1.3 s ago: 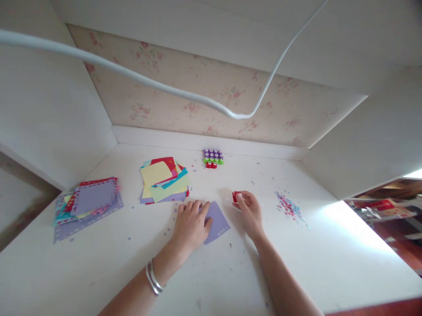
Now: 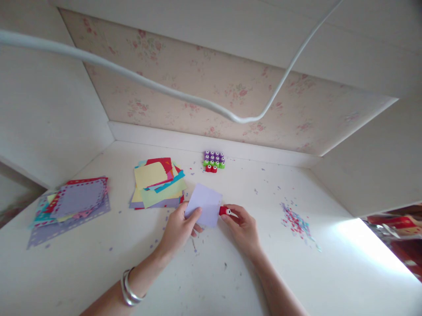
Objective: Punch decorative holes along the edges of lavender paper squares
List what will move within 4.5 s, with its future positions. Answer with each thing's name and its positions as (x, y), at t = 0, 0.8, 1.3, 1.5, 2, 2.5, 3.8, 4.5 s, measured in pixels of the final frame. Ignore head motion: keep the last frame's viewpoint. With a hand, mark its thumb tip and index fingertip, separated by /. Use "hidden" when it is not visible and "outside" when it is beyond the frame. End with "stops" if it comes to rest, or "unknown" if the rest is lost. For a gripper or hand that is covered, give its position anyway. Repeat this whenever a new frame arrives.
lavender paper square: (204, 206) (204, 206) (202, 203) (204, 206) (204, 206) (207, 213) (207, 225) (207, 225)
red craft punch: (224, 211) (224, 211) (223, 212) (223, 212) (222, 212) (219, 216) (223, 221) (224, 221)
left hand: (202, 209)/(199, 210) (203, 209)/(199, 209) (201, 207)/(197, 207) (202, 209)/(198, 210) (202, 211)/(199, 208) (207, 216)/(202, 212) (209, 239)/(210, 228) (210, 241)/(209, 231)
right hand: (224, 216)/(225, 208) (223, 216)/(224, 209) (223, 217)/(223, 209) (222, 217)/(223, 210) (221, 218)/(223, 210) (218, 221)/(218, 213) (222, 218)/(220, 223) (219, 218)/(218, 223)

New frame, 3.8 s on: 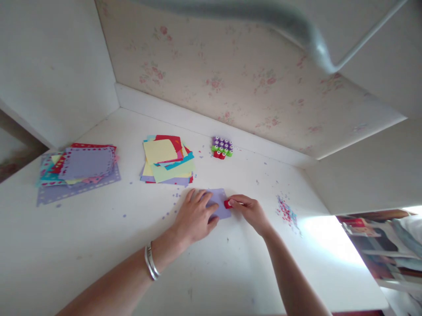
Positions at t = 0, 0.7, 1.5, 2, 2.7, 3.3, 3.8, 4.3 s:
right hand: (232, 201)/(228, 205) (230, 201)/(226, 205) (229, 202)/(225, 205) (229, 202)/(226, 205) (229, 202)/(226, 204) (229, 202)/(227, 204) (231, 210)/(226, 202) (235, 208)/(230, 204)

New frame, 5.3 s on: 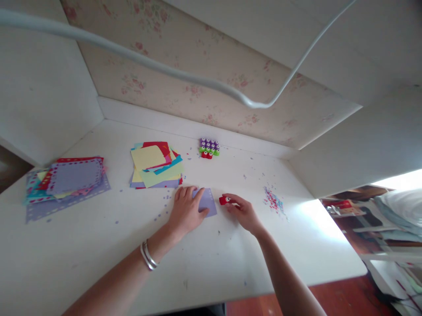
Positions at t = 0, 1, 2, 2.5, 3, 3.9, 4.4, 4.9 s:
lavender paper square: (205, 203) (204, 215) (202, 215) (204, 216) (207, 213) (201, 206) (198, 202) (200, 199)
red craft punch: (224, 200) (219, 203) (234, 192) (251, 177) (253, 175) (250, 182) stops
red craft punch: (210, 155) (210, 155) (210, 155) (210, 155) (210, 155) (210, 155) (214, 170) (216, 192)
left hand: (206, 208)/(205, 190) (204, 198)/(206, 199) (205, 200)/(206, 200) (204, 201)/(206, 196) (207, 213)/(209, 213) (201, 206)/(200, 189) (197, 194)/(198, 194) (198, 192)/(197, 183)
right hand: (227, 204)/(223, 196) (224, 206)/(220, 199) (238, 195)/(235, 189) (262, 180)/(256, 176) (249, 177)/(248, 174) (217, 161)/(212, 152) (216, 172)/(216, 168) (219, 196)/(218, 188)

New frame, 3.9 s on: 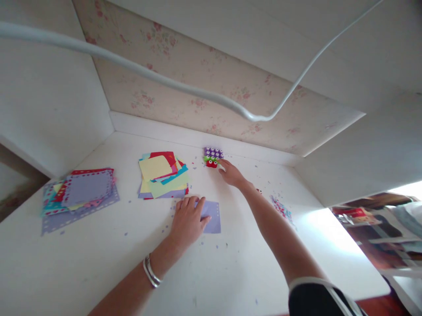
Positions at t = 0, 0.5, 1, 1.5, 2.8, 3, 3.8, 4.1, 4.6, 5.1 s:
red craft punch: (215, 164) (220, 180) (224, 202) (223, 203) (222, 203) stops
left hand: (208, 217)/(206, 199) (204, 205)/(205, 204) stops
right hand: (222, 170)/(217, 161) (222, 181)/(222, 177) (226, 206)/(225, 199) (224, 208)/(224, 200) (223, 208)/(223, 201) (223, 207)/(223, 201) (223, 208)/(223, 203) (222, 209)/(222, 204) stops

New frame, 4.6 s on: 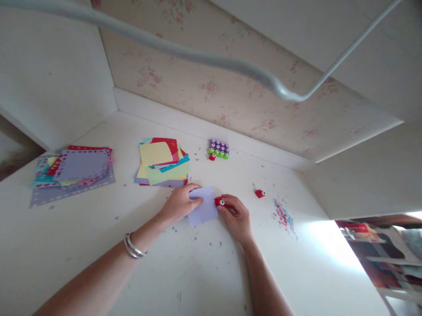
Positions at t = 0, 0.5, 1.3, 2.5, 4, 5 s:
red craft punch: (220, 202) (219, 202) (215, 207) (215, 209) (216, 210) (262, 188)
left hand: (202, 199)/(203, 190) (201, 198)/(203, 189) (203, 199)/(205, 188) (199, 224)/(206, 212) (202, 226)/(207, 216) (199, 219)/(203, 212)
right hand: (221, 206)/(220, 201) (220, 207)/(219, 202) (217, 211)/(216, 204) (217, 208)/(215, 207) (217, 209)/(216, 207) (266, 188)/(262, 185)

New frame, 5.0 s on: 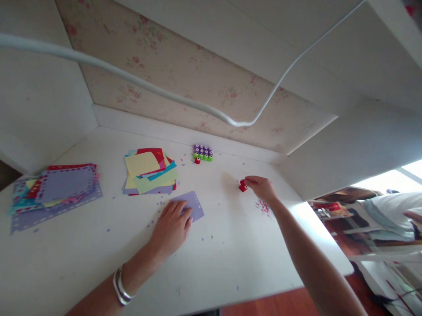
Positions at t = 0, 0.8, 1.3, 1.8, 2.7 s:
red craft punch: (243, 183) (244, 188) (245, 196) hidden hidden
right hand: (246, 182)/(243, 180) (249, 184)/(245, 182) (249, 193)/(246, 195) unknown

